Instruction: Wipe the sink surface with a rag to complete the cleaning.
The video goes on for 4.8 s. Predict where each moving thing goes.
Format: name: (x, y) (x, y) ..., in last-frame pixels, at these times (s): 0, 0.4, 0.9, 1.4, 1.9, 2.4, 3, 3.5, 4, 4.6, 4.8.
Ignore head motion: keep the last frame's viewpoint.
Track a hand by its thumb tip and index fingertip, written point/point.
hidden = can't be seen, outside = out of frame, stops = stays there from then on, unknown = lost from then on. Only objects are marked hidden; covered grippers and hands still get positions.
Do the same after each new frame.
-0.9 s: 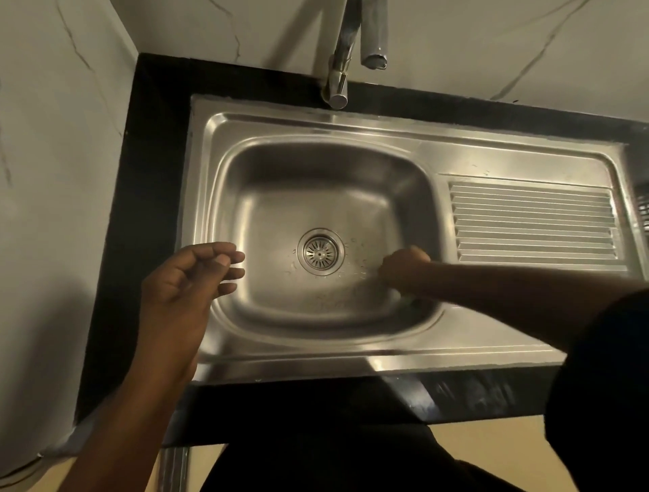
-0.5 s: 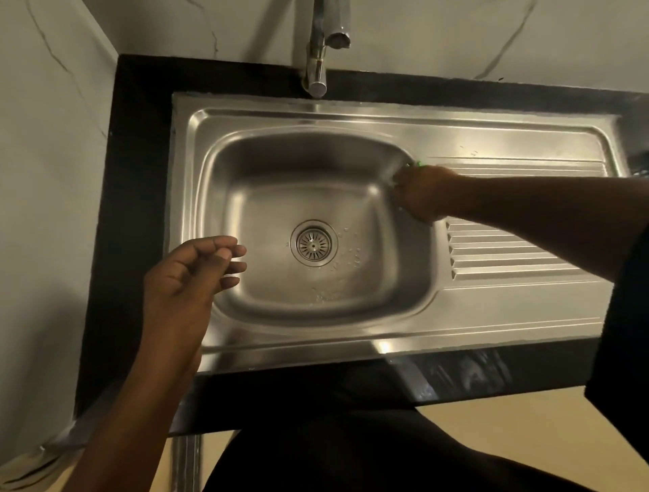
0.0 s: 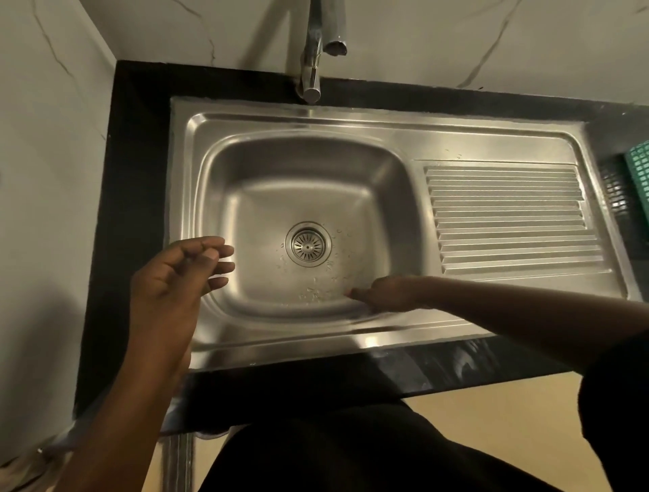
green rag: hidden (236, 307) (370, 295) (363, 257) (251, 299) (352, 240) (293, 288) (322, 209) (331, 293) (374, 264) (401, 275)
left hand: (206, 251)/(219, 240) (218, 242)/(231, 230) (223, 246)/(236, 236) (206, 252)/(220, 241) (213, 242)/(224, 231) (219, 236)/(231, 227) (215, 239)/(226, 231) (210, 242)/(221, 232) (228, 246)/(241, 238) (336, 247)/(335, 224) (373, 258)/(378, 251)
right hand: (344, 288)/(368, 304) (233, 302)/(244, 320) (381, 287)/(385, 289) (357, 264)/(364, 249) (259, 300)/(259, 289) (357, 242)/(356, 234) (298, 293)/(291, 282) (310, 226)/(308, 216) (333, 285)/(332, 286) (395, 226)/(363, 233) (407, 263)/(379, 255)

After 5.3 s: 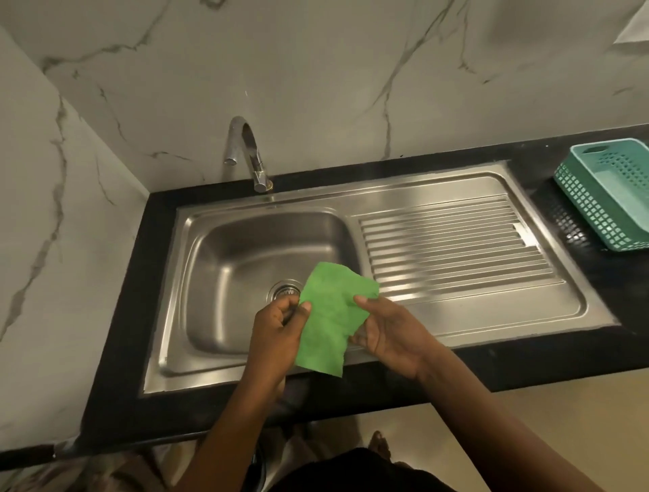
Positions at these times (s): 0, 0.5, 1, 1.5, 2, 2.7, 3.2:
green rag: (333, 314) (406, 324) (539, 362) outside outside outside (646, 199)
left hand: (308, 304)/(315, 305) (377, 306)/(375, 293) (501, 341)/(504, 312) outside outside outside outside
right hand: (350, 297)/(334, 287) (410, 326)/(406, 297) (550, 360)/(562, 321) outside outside outside outside/(628, 164)

